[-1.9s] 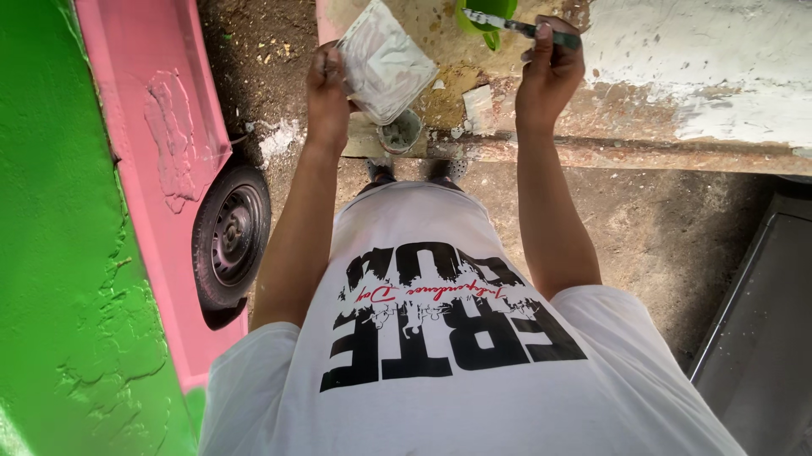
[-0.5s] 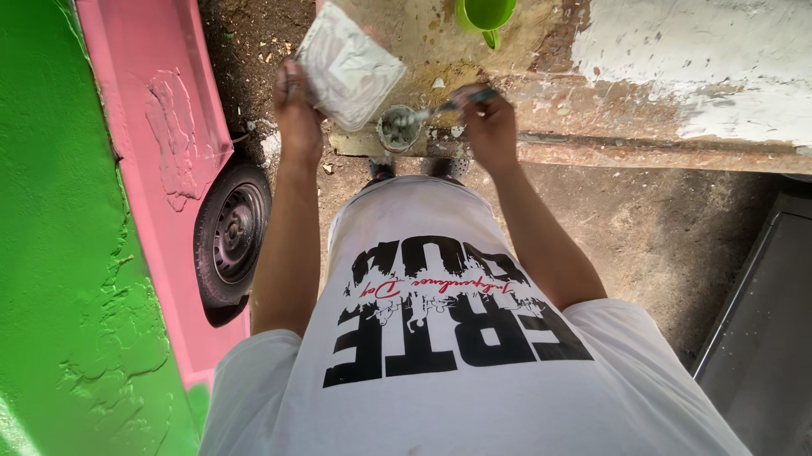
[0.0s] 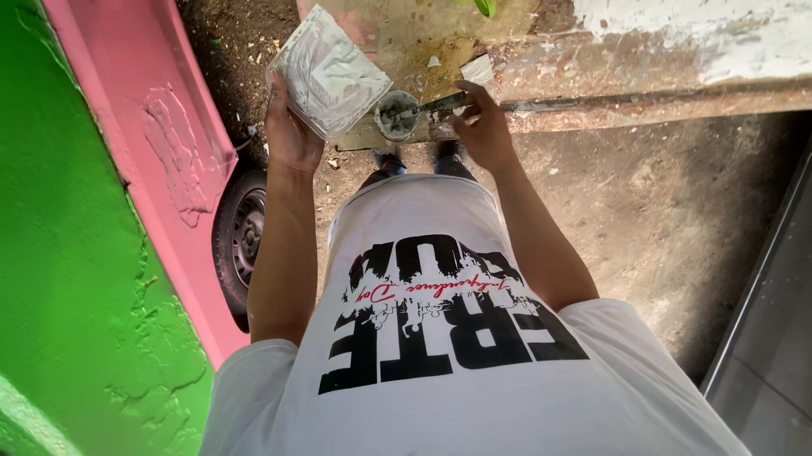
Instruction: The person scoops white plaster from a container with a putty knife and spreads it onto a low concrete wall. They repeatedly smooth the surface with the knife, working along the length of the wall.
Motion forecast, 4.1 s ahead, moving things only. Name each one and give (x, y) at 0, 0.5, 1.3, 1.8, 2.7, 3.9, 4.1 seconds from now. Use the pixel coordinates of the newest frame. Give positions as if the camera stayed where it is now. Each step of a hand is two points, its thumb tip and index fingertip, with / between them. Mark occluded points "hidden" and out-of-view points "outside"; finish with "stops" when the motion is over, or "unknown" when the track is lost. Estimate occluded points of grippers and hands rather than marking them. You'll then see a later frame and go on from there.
square plaster-covered plastic tray: (330, 72) (332, 57) (412, 71) (420, 86) (438, 101) (455, 85) (452, 83)
dark-handled putty knife: (431, 106) (151, 136) (151, 136) (151, 136) (151, 136) hidden hidden
small flat plaster spreader: (477, 71) (451, 74) (438, 63) (463, 78) (508, 140) (560, 123) (516, 133)
left hand: (273, 72)/(307, 54) (267, 49)/(311, 34) (369, 74)/(388, 55) (385, 79)/(404, 64) (408, 72)/(428, 69) (420, 69)/(440, 61) (417, 67)/(437, 60)
right hand: (452, 118)/(457, 84) (461, 90)/(478, 84) (445, 121)/(435, 84) (467, 108)/(452, 100) (480, 136)/(462, 130) (510, 117)/(514, 105) (472, 130)/(475, 110)

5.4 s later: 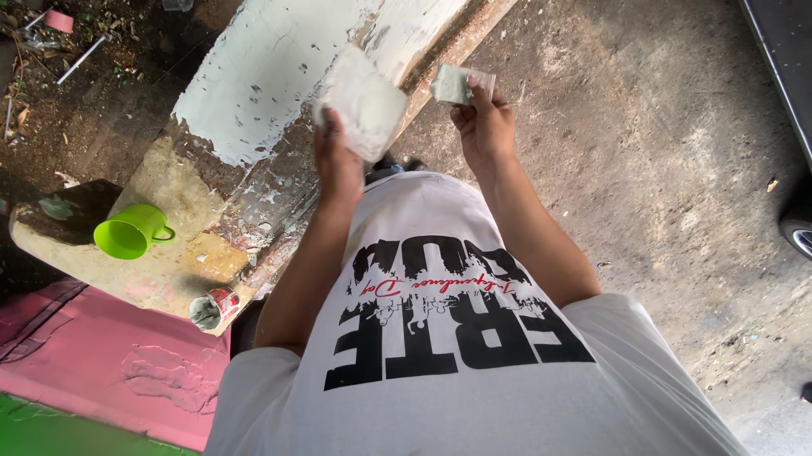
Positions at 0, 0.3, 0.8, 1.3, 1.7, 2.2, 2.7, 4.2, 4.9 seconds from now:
square plaster-covered plastic tray: (360, 103) (288, 113) (283, 114) (281, 108) (285, 109) (287, 107) (288, 108) (288, 105) (277, 113)
small flat plaster spreader: (462, 85) (428, 67) (357, 101) (356, 98) (390, 41) (432, 3) (452, 2) outside outside
left hand: (326, 113)/(336, 96) (251, 135)/(253, 119) (246, 136)/(250, 117) (242, 133)/(247, 114) (243, 135)/(248, 118) (243, 133)/(251, 113) (243, 132)/(253, 112) (244, 130)/(256, 108) (234, 140)/(245, 112)
right hand: (474, 83)/(470, 86) (440, 67)/(437, 68) (370, 109)/(351, 91) (367, 104)/(351, 88) (388, 42)/(382, 32) (428, 23)/(418, 4) (449, 28)/(432, 4) outside outside

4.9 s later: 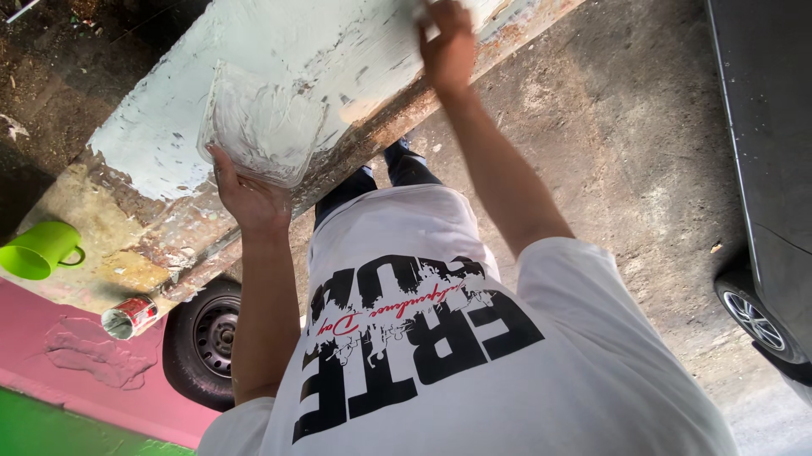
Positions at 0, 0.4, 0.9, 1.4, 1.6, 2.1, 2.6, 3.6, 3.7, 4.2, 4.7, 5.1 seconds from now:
square plaster-covered plastic tray: (263, 124) (264, 119) (260, 122) (258, 121) (262, 120) (259, 118) (265, 120) (264, 113) (259, 115) (252, 144) (251, 162) (259, 165)
small flat plaster spreader: (426, 18) (378, 56) (451, 35) (470, 28) (452, 16) (450, 16) (457, 31) (410, 62) (398, 69) (395, 66) (378, 55) (410, 11)
left hand: (212, 150)/(226, 118) (213, 143)/(229, 112) (205, 146)/(222, 115) (205, 146)/(222, 115) (208, 144)/(223, 115) (207, 142)/(224, 113) (208, 140)/(227, 111) (204, 114)/(235, 81) (201, 119)/(230, 84) (204, 162)/(222, 123) (200, 183)/(216, 149) (203, 188)/(222, 154)
right hand: (421, 15)/(420, 5) (379, 59)/(375, 47) (455, 36)/(465, 36) (475, 25)/(487, 17) (441, 17)/(454, 10) (440, 19)/(451, 9) (449, 31)/(459, 25) (408, 67)/(415, 56) (397, 72)/(403, 60) (391, 71)/(395, 56) (381, 56)/(374, 52) (404, 17)/(399, 23)

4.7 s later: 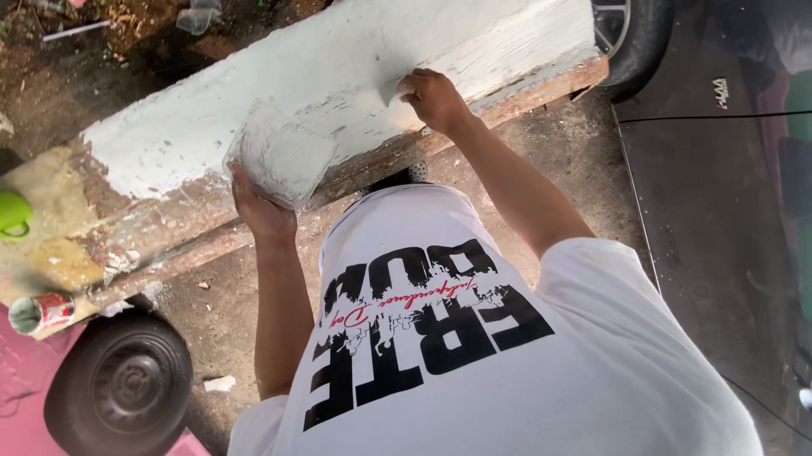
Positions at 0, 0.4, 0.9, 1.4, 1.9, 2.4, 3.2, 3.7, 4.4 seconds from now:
small flat plaster spreader: (403, 90) (436, 61) (393, 100) (389, 123) (390, 135) (380, 142) (478, 94) (368, 175) (411, 138)
right hand: (406, 91)/(401, 88) (430, 64)/(425, 68) (393, 100)/(387, 101) (388, 122)/(385, 121) (397, 132)/(390, 132) (384, 144)/(379, 141) (484, 99)/(483, 105) (375, 179)/(378, 172) (417, 144)/(413, 144)

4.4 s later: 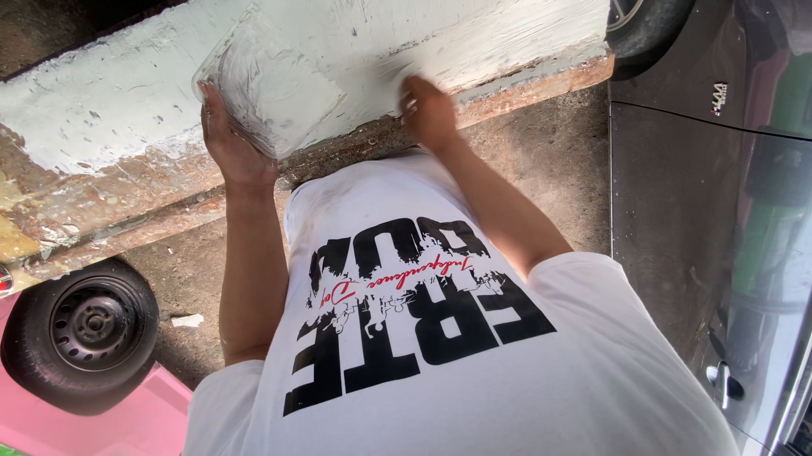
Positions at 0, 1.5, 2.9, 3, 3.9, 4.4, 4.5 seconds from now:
square plaster-covered plastic tray: (269, 84) (270, 86) (285, 85) (291, 82) (321, 70) (333, 70) (327, 74)
small flat plaster spreader: (403, 86) (495, 40) (414, 45) (411, 35) (410, 11) (384, 55) (410, 24)
left hand: (199, 84)/(230, 55) (205, 82)/(234, 53) (214, 82)/(239, 60) (219, 76)/(247, 57) (268, 52)/(294, 48) (289, 52)/(315, 55) (287, 56)/(311, 59)
right hand: (409, 94)/(405, 94) (495, 44)/(490, 54) (420, 42)/(411, 38) (420, 41)/(413, 31) (417, 16)/(414, 10) (405, 58)/(383, 42) (426, 38)/(419, 22)

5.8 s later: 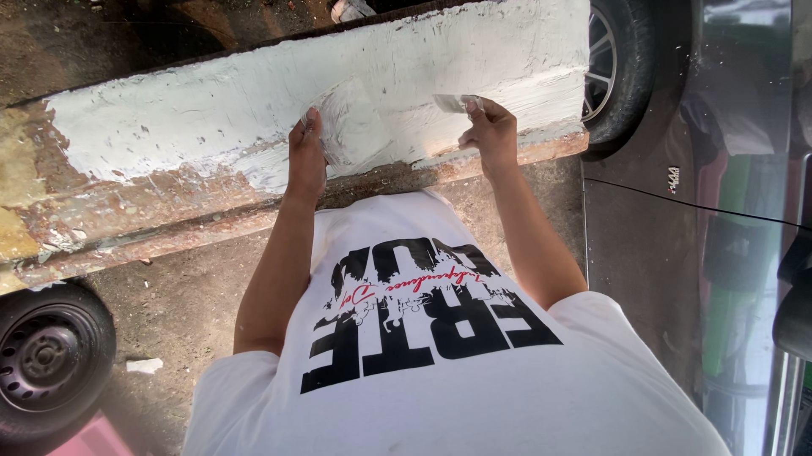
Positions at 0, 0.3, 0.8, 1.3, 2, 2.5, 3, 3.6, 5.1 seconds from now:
small flat plaster spreader: (453, 103) (451, 111) (439, 103) (429, 107) (449, 105) (445, 103) (473, 118) (378, 163) (524, 105)
left hand: (312, 111)/(328, 112) (313, 114)/(330, 114) (314, 116)/(325, 115) (305, 117)/(320, 116) (307, 117)/(321, 117) (307, 116)/(313, 118) (305, 115)/(312, 114) (309, 110)/(325, 107) (315, 111)/(329, 107)
right hand: (469, 106)/(464, 103) (452, 118)/(464, 113) (443, 104)/(438, 101) (441, 98)/(435, 97) (455, 100)/(447, 99) (457, 100)/(452, 96) (468, 116)/(470, 107) (377, 167)/(377, 152) (520, 105)/(521, 100)

